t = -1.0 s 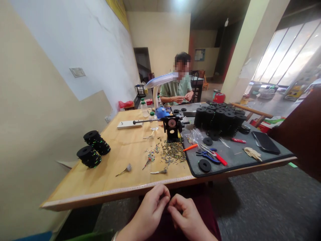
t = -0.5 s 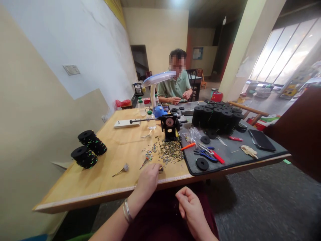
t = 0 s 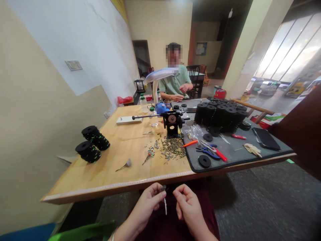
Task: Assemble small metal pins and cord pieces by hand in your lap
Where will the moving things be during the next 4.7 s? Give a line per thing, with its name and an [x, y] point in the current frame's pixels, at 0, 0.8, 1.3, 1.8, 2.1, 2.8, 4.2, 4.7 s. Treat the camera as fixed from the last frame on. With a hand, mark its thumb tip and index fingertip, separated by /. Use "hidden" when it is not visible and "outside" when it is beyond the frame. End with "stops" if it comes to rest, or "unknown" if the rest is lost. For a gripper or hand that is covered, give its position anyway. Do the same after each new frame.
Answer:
dark metal pin bundle with white tail: [165, 197] [169, 200] [166, 202] [165, 202] [164, 202] [164, 201] [158, 199] [157, 193]
left hand: [168, 192]/[163, 193] [173, 196]/[167, 198] [171, 195]/[168, 197] [172, 196]/[168, 200] [172, 197]/[168, 200] [171, 201]/[169, 204] [167, 198]/[166, 197] [169, 192]/[167, 197]
right hand: [175, 189]/[175, 196] [171, 191]/[173, 198] [170, 194]/[173, 205] [168, 198]/[171, 209] [168, 196]/[172, 205] [173, 190]/[176, 199] [174, 199]/[177, 203] [168, 199]/[170, 203]

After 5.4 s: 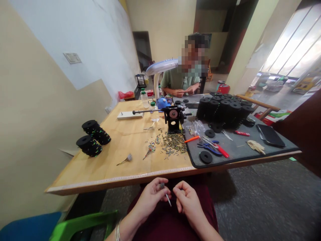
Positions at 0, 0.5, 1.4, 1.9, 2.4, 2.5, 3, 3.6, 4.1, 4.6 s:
dark metal pin bundle with white tail: [165, 191] [168, 197] [166, 196] [164, 188] [164, 189] [165, 190] [166, 194] [163, 195] [160, 189] [152, 183]
left hand: [170, 189]/[168, 183] [174, 194]/[167, 193] [173, 191]/[170, 193] [169, 189]/[167, 191] [168, 190]/[168, 192] [167, 190]/[168, 192] [167, 194]/[169, 197] [167, 195]/[169, 198] [169, 190]/[170, 192] [160, 182]/[161, 184]
right hand: [174, 185]/[176, 193] [171, 187]/[174, 194] [172, 187]/[174, 193] [168, 193]/[171, 201] [168, 193]/[172, 201] [169, 192]/[172, 200] [171, 188]/[173, 195] [173, 186]/[176, 194] [169, 193]/[173, 199] [174, 193]/[177, 198]

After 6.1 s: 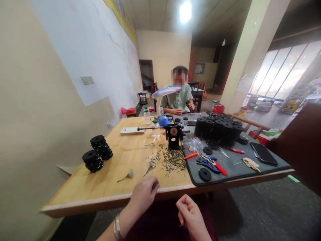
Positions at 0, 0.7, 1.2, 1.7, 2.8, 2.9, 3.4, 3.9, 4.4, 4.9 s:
silver metal pin bundle with thin tail: [127, 175] [134, 180] [139, 183] [162, 208] [159, 207] [159, 207] [159, 207] [159, 207] [162, 211] [162, 212]
left hand: [157, 184]/[158, 187] [134, 170]/[136, 166] [142, 185]/[142, 184] [167, 213]/[166, 212] [166, 208]/[164, 212] [166, 208]/[164, 211] [166, 208]/[163, 212] [167, 208]/[164, 213] [172, 211]/[167, 217] [172, 213]/[168, 219]

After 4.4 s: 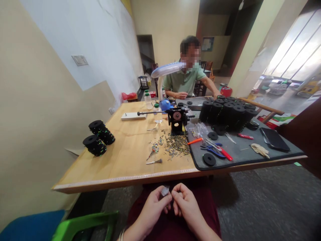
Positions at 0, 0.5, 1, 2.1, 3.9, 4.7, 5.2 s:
silver metal pin bundle with thin tail: [165, 193] [166, 194] [166, 194] [157, 185] [142, 141] [142, 144] [142, 144]
left hand: [175, 194]/[170, 198] [175, 196]/[171, 200] [175, 195]/[170, 200] [166, 187]/[160, 190] [144, 143]/[145, 142] [182, 180]/[180, 184] unknown
right hand: [172, 188]/[173, 195] [176, 184]/[177, 192] [175, 186]/[176, 193] [176, 193]/[175, 203] [186, 178]/[184, 182] [183, 185]/[180, 190] [223, 159]/[220, 160]

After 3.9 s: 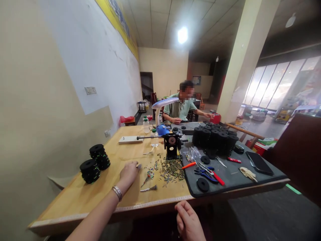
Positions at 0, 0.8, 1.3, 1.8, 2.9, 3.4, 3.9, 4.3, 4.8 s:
blue-handled metal thread snips: [206, 169] [206, 169] [206, 169] [203, 165] [182, 213] [182, 214] [201, 183] [205, 170] [207, 172]
left hand: [139, 167]/[140, 166] [176, 205]/[174, 212] unknown
right hand: [179, 204]/[178, 211] [177, 212]/[174, 220] [214, 182]/[211, 184] [208, 171]/[205, 170] [181, 218]/[183, 218] [181, 216]/[183, 219] [200, 185]/[202, 187] [206, 169]/[207, 170] [170, 208]/[165, 215]

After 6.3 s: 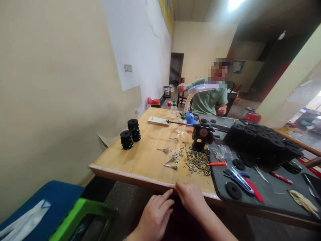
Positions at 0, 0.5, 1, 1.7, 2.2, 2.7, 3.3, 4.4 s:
left hand: [168, 210]/[175, 204] [162, 206]/[168, 200] [156, 202]/[162, 197] [152, 198]/[158, 188] [151, 198]/[157, 181] [152, 196]/[158, 182] [153, 195]/[157, 183] [176, 196]/[180, 194]
right hand: [179, 187]/[178, 191] [170, 184]/[169, 187] [164, 183]/[163, 184] [161, 183]/[160, 183] [161, 181]/[160, 182] [164, 182]/[164, 186] [183, 186]/[181, 189] [183, 194]/[182, 200]

